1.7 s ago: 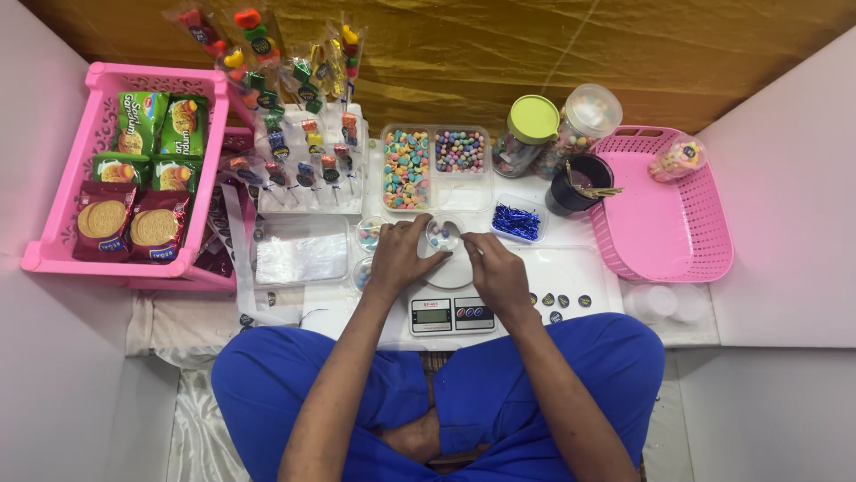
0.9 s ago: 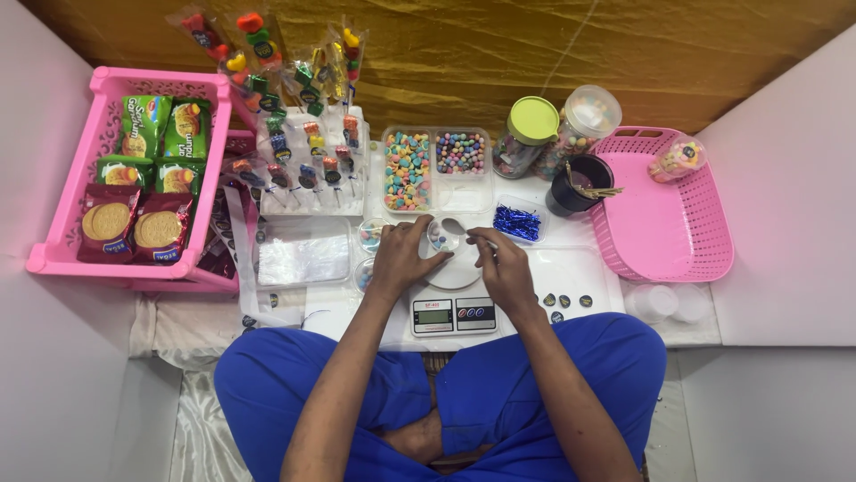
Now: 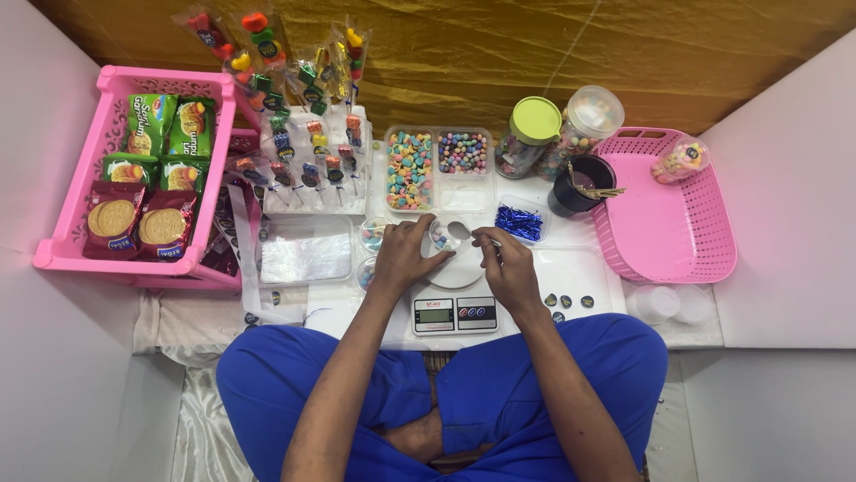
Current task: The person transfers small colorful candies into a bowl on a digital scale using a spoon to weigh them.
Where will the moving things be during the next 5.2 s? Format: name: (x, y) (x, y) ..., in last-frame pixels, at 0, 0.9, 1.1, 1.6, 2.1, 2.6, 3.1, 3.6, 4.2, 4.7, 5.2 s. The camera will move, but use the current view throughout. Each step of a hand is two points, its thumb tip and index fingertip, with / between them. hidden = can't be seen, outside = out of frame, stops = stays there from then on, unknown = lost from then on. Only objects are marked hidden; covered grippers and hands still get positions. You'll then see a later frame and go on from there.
small metal spoon: (473, 236) (467, 237) (473, 233) (463, 239) (459, 235) (465, 235) (462, 244) (468, 243) (467, 222) (485, 225) (510, 185)
left hand: (450, 252)/(435, 219) (450, 253)/(435, 219) (451, 254)/(435, 219) (450, 253)/(435, 219) (450, 252)/(434, 219) (449, 253)/(435, 218) (450, 254)/(434, 219) (450, 253)/(434, 220) (447, 255)/(433, 219) (448, 251)/(432, 217) (449, 274)/(436, 237)
right hand: (483, 237)/(473, 234) (476, 239)/(463, 236) (482, 237)/(471, 234) (467, 246)/(458, 241) (463, 245)/(457, 238) (469, 241)/(462, 235) (468, 247)/(460, 246) (475, 239)/(467, 242) (468, 221)/(464, 225) (497, 234)/(483, 221) (515, 181)/(501, 179)

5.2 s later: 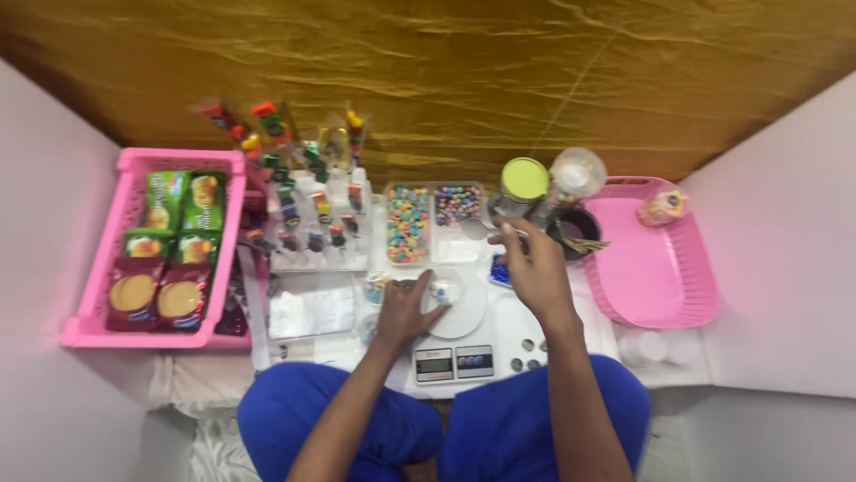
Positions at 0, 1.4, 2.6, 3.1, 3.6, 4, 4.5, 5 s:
small metal spoon: (502, 229) (473, 195) (473, 203) (478, 200) (469, 248) (458, 261) (466, 262) (467, 259)
left hand: (445, 308)/(432, 272) (441, 287)/(430, 248) stops
right hand: (506, 226)/(492, 223) (484, 200)/(472, 196) (490, 203)/(477, 198) (504, 199)/(488, 195) (495, 236)/(478, 239) (468, 258)/(457, 256) (464, 247)/(460, 258) (465, 246)/(463, 253)

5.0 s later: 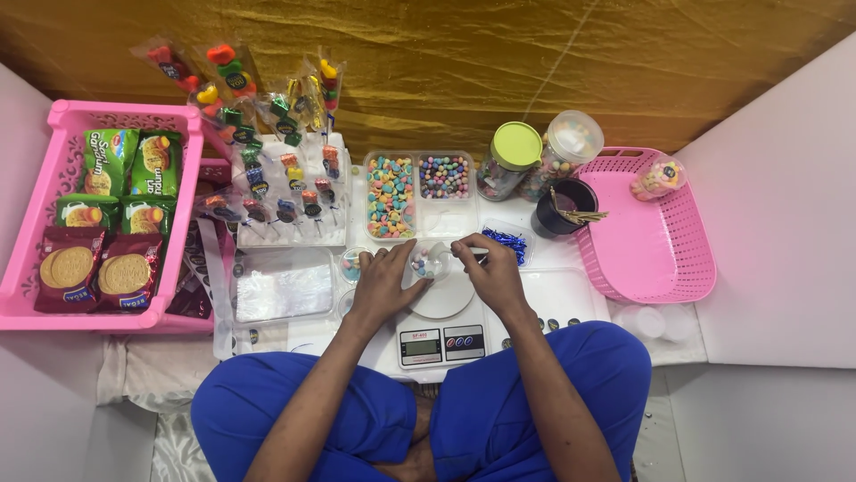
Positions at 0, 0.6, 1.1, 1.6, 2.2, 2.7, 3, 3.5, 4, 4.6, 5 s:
small metal spoon: (457, 256) (455, 254) (454, 256) (454, 256) (480, 226) (482, 201) (475, 196) (460, 187) (467, 186) (469, 194) (462, 194)
left hand: (424, 282)/(416, 241) (426, 281)/(416, 241) (423, 283)/(415, 243) (424, 283)/(415, 242) (424, 283)/(415, 242) (434, 285)/(414, 237) (414, 325)/(403, 277) unknown
right hand: (455, 243)/(453, 250) (464, 240)/(455, 251) (458, 246)/(453, 253) (451, 246)/(453, 257) (488, 224)/(475, 222) (495, 199)/(483, 193) (482, 199)/(472, 191) (463, 192)/(456, 187) (482, 186)/(466, 180) (481, 189)/(468, 188) (471, 192)/(457, 191)

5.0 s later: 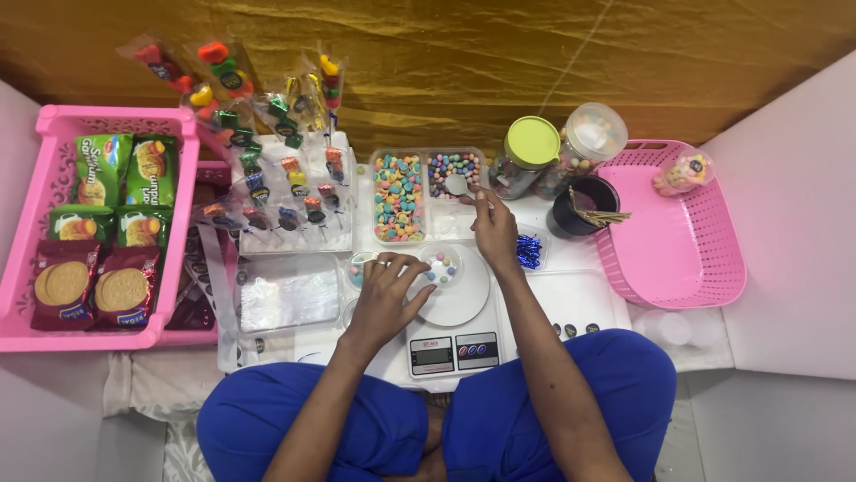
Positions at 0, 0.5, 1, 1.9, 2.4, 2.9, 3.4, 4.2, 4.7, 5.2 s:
small metal spoon: (471, 194) (466, 195) (467, 193) (474, 265) (455, 266) (456, 272) (461, 264) (459, 269) (456, 266) (452, 274)
right hand: (480, 192)/(465, 191) (477, 192)/(462, 189) (482, 190)/(465, 183) (504, 261)/(481, 255) (463, 270)/(450, 262) (458, 270)/(449, 266) (464, 263)/(456, 265) (456, 269)/(456, 272) (454, 266)/(451, 267) (449, 268)/(446, 270)

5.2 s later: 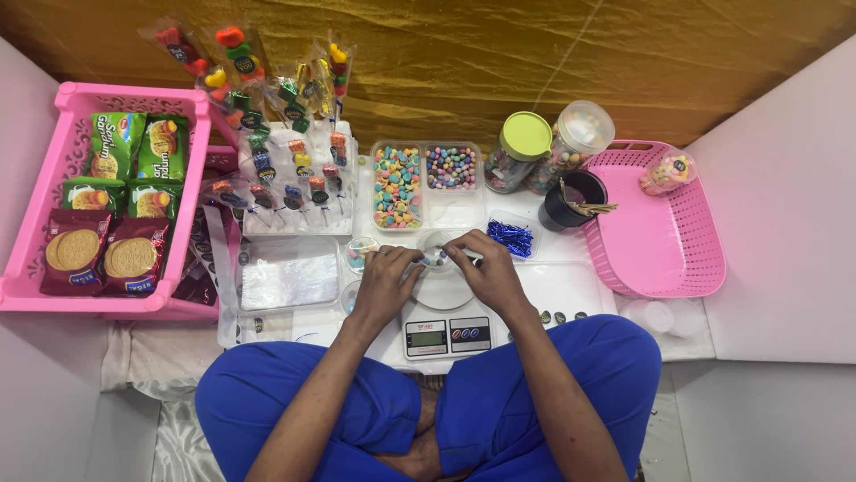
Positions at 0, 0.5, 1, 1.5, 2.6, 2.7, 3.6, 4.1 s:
small metal spoon: (451, 253) (451, 246) (450, 244) (485, 192) (470, 182) (471, 181) (472, 211) (460, 223)
right hand: (448, 247)/(445, 249) (451, 244)/(448, 247) (448, 245)/(445, 246) (499, 197)/(481, 194) (478, 182)/(464, 177) (482, 183)/(469, 176) (498, 193)/(477, 196) (479, 212)/(461, 215)

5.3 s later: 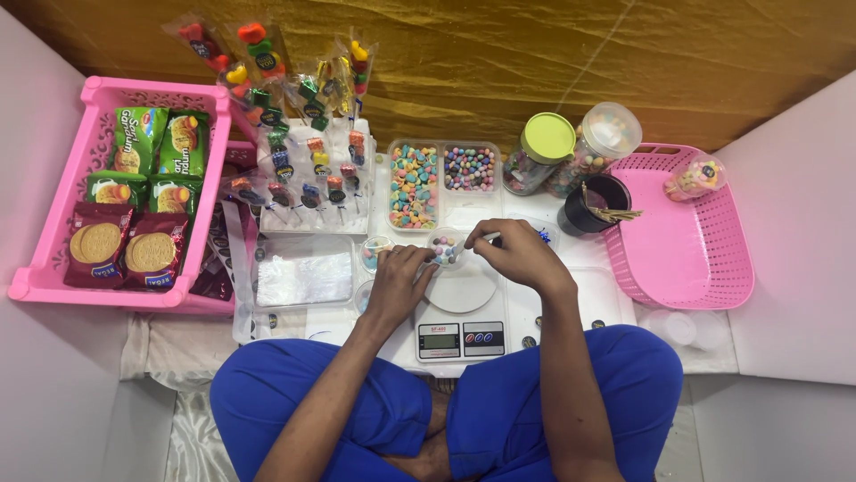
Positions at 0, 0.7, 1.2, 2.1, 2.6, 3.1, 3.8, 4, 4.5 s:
small metal spoon: (471, 242) (469, 237) (467, 238) (470, 240) (470, 237) (462, 242) (498, 188) (488, 187) (490, 184)
right hand: (478, 245)/(468, 247) (476, 235)/(464, 238) (477, 235)/(463, 240) (480, 237)/(466, 241) (480, 235)/(468, 239) (469, 232)/(456, 234) (505, 181)/(495, 181) (495, 181)/(485, 182) (507, 184)/(489, 176)

